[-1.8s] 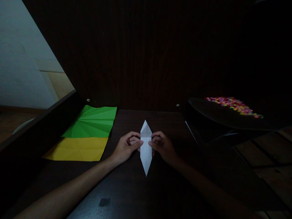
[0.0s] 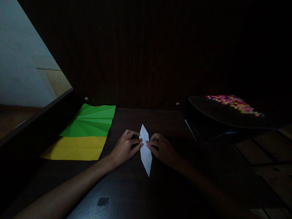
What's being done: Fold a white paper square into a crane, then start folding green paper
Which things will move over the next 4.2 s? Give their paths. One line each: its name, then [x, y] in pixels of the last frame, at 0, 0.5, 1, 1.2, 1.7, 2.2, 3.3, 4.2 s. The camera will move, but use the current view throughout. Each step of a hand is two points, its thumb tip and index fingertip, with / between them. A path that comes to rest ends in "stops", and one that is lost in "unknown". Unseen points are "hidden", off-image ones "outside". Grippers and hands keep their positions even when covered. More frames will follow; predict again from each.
left hand: [142, 145]/[145, 141] [141, 144]/[144, 140] [140, 142]/[143, 140] [140, 142]/[142, 141] [139, 143]/[142, 142] [139, 144]/[143, 141] [142, 153]/[145, 149] [142, 151]/[146, 147]
right hand: [148, 145]/[145, 146] [149, 146]/[145, 144] [150, 146]/[144, 143] [149, 146]/[143, 144] [149, 147]/[144, 144] [148, 148]/[144, 145] [146, 152]/[144, 150] [146, 150]/[144, 149]

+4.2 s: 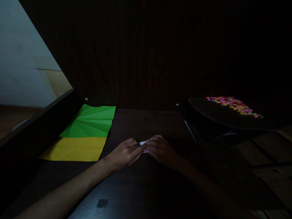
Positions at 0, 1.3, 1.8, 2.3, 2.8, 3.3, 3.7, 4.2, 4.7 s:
white folded origami paper: [144, 145] [145, 147] [145, 149] [145, 149] [144, 148] [144, 137] [146, 138] [143, 143] [146, 146]
left hand: [142, 152]/[146, 148] [142, 149]/[144, 143] [144, 149]/[144, 148] [142, 149]/[142, 151] [140, 149]/[141, 151] [142, 139]/[143, 139] [143, 143]/[144, 140] [142, 142]/[138, 134] [145, 144]/[141, 142]
right hand: [146, 151]/[144, 150] [148, 146]/[147, 143] [145, 146]/[148, 147] [145, 148]/[147, 150] [146, 148]/[144, 148] [149, 140]/[154, 137] [146, 143]/[146, 146] [149, 139]/[153, 138] [149, 141]/[154, 136]

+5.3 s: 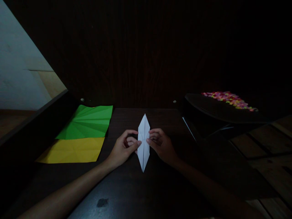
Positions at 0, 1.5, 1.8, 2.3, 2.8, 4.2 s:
left hand: [142, 143]/[138, 135] [137, 141]/[139, 143] [138, 141]/[139, 143] [138, 143]/[138, 147] [139, 144]/[138, 148] [137, 146]/[142, 145]
right hand: [147, 140]/[149, 134] [142, 147]/[139, 145] [144, 142]/[143, 142] [143, 141]/[140, 142] [144, 143]/[140, 144] [142, 148]/[139, 145]

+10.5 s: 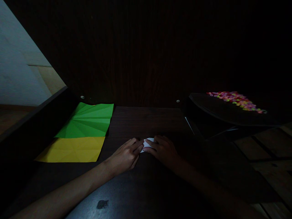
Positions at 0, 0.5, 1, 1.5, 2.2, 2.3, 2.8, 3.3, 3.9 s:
white folded origami paper: [146, 145] [146, 145] [146, 144] [145, 143] [143, 151] stops
right hand: [144, 149]/[145, 140] [145, 150]/[150, 138] [145, 149]/[148, 139] [145, 147]/[145, 137] [145, 143]/[147, 144] [146, 143]/[146, 144] [146, 145]/[145, 147] stops

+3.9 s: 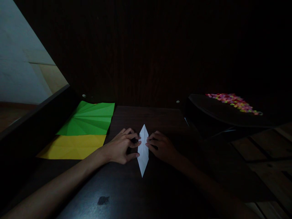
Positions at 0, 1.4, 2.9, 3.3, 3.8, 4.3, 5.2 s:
white folded origami paper: [143, 150] [143, 150] [146, 140] [144, 145] stops
left hand: [139, 156]/[143, 147] [140, 161]/[144, 146] [137, 145]/[146, 143] [139, 154]/[145, 151] [139, 151]/[143, 150] [140, 149]/[140, 152] [140, 148]/[142, 151]
right hand: [146, 144]/[145, 146] [145, 160]/[146, 145] [145, 146]/[152, 151] [147, 151]/[147, 151] stops

